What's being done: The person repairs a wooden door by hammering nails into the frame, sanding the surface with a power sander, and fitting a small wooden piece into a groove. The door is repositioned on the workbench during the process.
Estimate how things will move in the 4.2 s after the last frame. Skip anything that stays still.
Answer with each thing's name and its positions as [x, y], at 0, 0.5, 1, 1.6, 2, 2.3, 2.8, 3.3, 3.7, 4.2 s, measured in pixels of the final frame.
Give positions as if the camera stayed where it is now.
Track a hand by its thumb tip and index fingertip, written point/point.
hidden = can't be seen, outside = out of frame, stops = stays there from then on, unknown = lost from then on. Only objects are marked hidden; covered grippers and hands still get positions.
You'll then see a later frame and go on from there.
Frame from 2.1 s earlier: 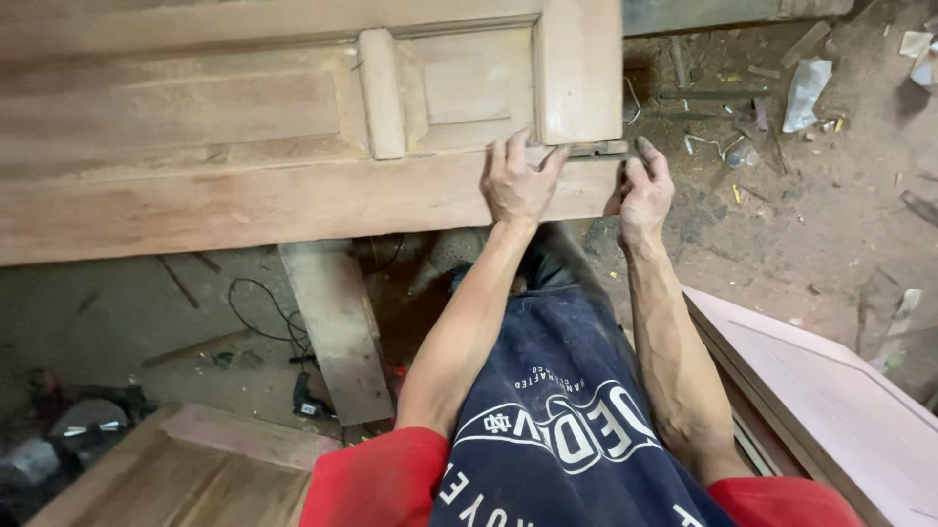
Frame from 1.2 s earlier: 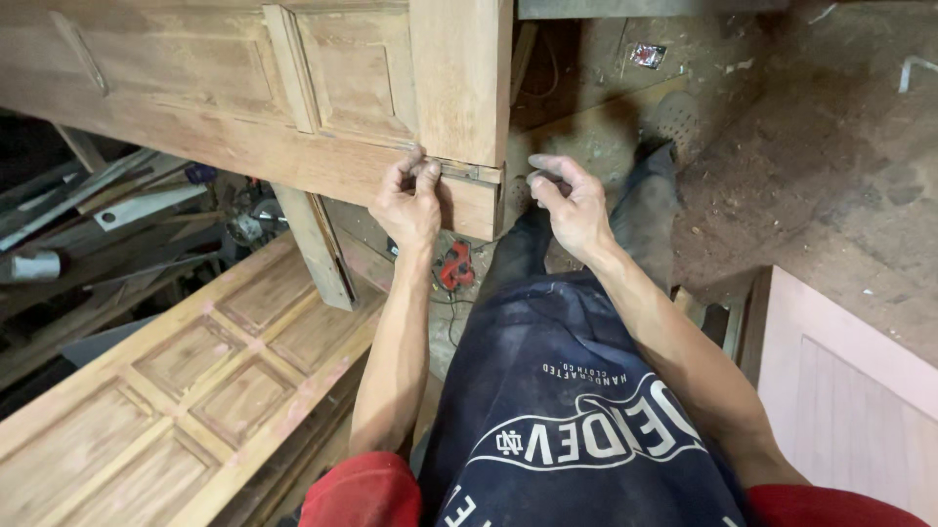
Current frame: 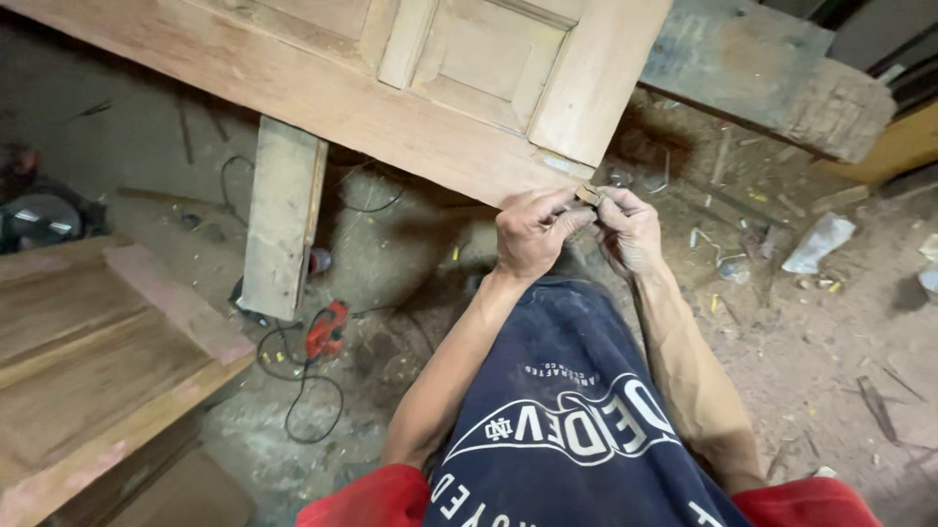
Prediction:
small wooden piece: [586, 193] [587, 181] [570, 169] [569, 166] [566, 164] [571, 167] [569, 169] [579, 171] [576, 171] [570, 168]
left hand: [583, 214]/[571, 188] [567, 197]/[560, 186] [548, 175]/[528, 158] [551, 164]/[523, 155] [551, 160]/[522, 150] [552, 164]/[530, 156] [552, 163]/[534, 154] [560, 180]/[552, 166] [553, 175]/[549, 163] [547, 168]/[547, 160]
right hand: [605, 201]/[596, 194] [608, 196]/[603, 194] [594, 178]/[599, 185] [649, 154]/[631, 166] [618, 112]/[587, 104] [632, 118]/[599, 111] [596, 177]/[595, 179] [613, 164]/[612, 157] [606, 176]/[609, 162] [596, 183]/[601, 174]

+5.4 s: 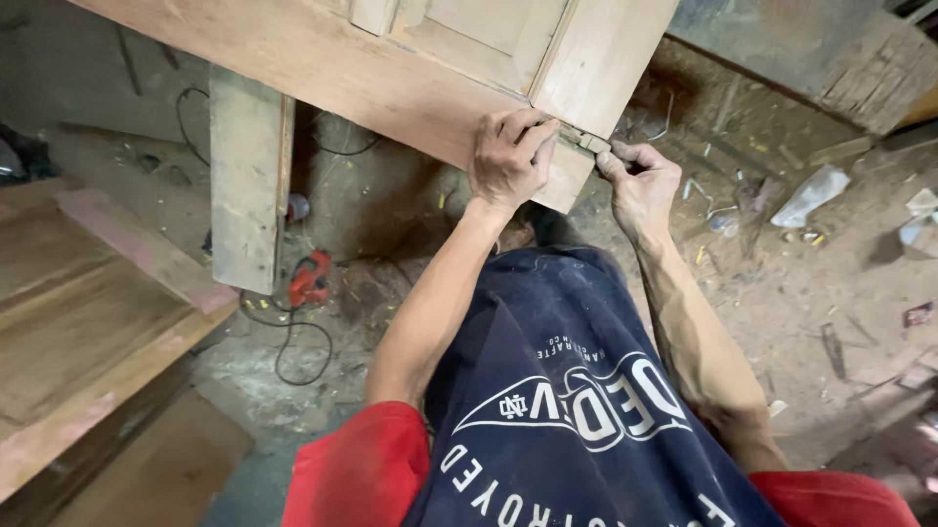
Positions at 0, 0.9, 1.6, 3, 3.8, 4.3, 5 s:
small wooden piece: [582, 139] [603, 123] [568, 133] [574, 138] [581, 138] [576, 131] [580, 138]
left hand: [551, 134]/[555, 124] [600, 155]/[595, 125] [527, 121]/[530, 111] [548, 143]/[529, 132] [556, 127]/[539, 114] [553, 123]/[539, 111] [552, 128]/[542, 119]
right hand: [602, 156]/[607, 149] [581, 178]/[586, 181] [602, 149]/[610, 144] [606, 158]/[607, 140] [632, 135]/[637, 114] [648, 71]/[614, 59] [607, 156]/[618, 143]

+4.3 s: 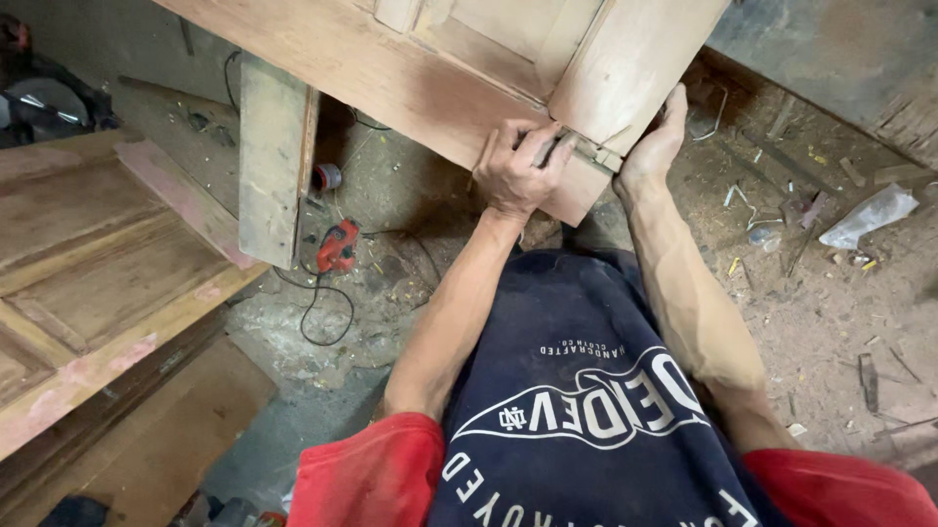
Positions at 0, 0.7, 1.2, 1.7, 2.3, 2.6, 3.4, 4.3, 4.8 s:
left hand: [569, 141]/[556, 127] [568, 145]/[559, 135] [568, 140]/[559, 132] [568, 137]/[557, 131] [552, 138]/[547, 126] [543, 149]/[523, 129] [563, 141]/[548, 133] [480, 214]/[474, 211] [362, 286]/[372, 284]
right hand: [681, 91]/[647, 73] [625, 177]/[638, 164] [620, 176]/[630, 168] [667, 158]/[664, 143] [689, 83]/[660, 56] [688, 82]/[653, 56] [622, 164]/[609, 174] [622, 161]/[620, 160] [417, 255]/[445, 266]

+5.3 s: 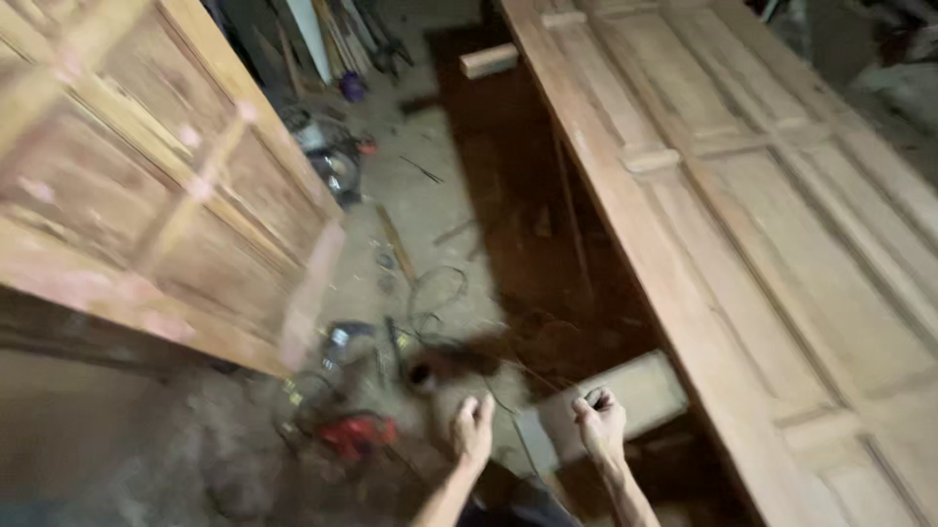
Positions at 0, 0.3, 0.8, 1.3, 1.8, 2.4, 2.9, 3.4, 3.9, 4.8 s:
large paneled wooden door: [769, 205] [769, 205] [769, 205] [726, 172] [700, 175] [719, 183] [726, 163] [728, 157] stops
gray wooden support plank: [616, 405] [616, 405] [616, 405] [616, 405] [616, 405] [616, 405] [616, 405] [616, 405] [616, 405] [595, 387]
left hand: [486, 399]/[482, 406] [428, 364]/[424, 361] [459, 282]/[457, 280] [558, 174]/[586, 152] [584, 164]/[619, 154] [582, 169]/[619, 165] [575, 161]/[612, 153] [569, 162]/[611, 153] [585, 235]/[620, 230] [598, 396]/[591, 356]
right hand: [575, 399]/[584, 410] [493, 307]/[491, 314] [535, 285]/[528, 290] [595, 202]/[587, 203] [593, 205]/[594, 206] [603, 217]/[604, 218] [593, 197]/[588, 204] [613, 420]/[590, 451] [642, 438]/[618, 467] [562, 412]/[550, 442]

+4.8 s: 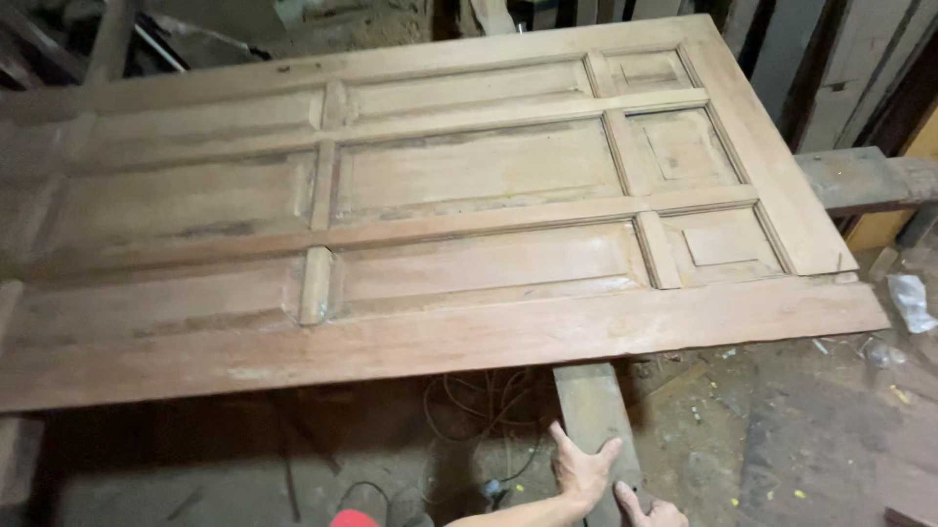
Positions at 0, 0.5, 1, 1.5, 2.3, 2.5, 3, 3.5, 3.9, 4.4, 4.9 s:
large paneled wooden door: [324, 187] [324, 187] [324, 187] [324, 187] [324, 187] [324, 187] [346, 231] [338, 196] [337, 184] [340, 174] [343, 181]
gray wooden support plank: [598, 439] [618, 462] [625, 471] [629, 456] [645, 442] [645, 442] [645, 442] [645, 442] [645, 442] [645, 442] hidden
left hand: [619, 449]/[554, 426] [629, 439]/[563, 418] [620, 433]/[555, 422] [625, 407]/[563, 399] [596, 437]/[565, 426] [465, 392]/[458, 398] [276, 344]/[281, 350] [278, 362]/[282, 366] [275, 360]/[282, 358] [283, 353]/[287, 350] [287, 361]/[294, 363]
right hand: [618, 482]/[643, 499] [636, 485]/[649, 516] outside outside/[715, 526] outside [575, 470]/[584, 449] [456, 335]/[451, 338] [449, 355]/[451, 353] [443, 350]/[442, 348] [450, 347]/[450, 344] [461, 358]/[460, 355]

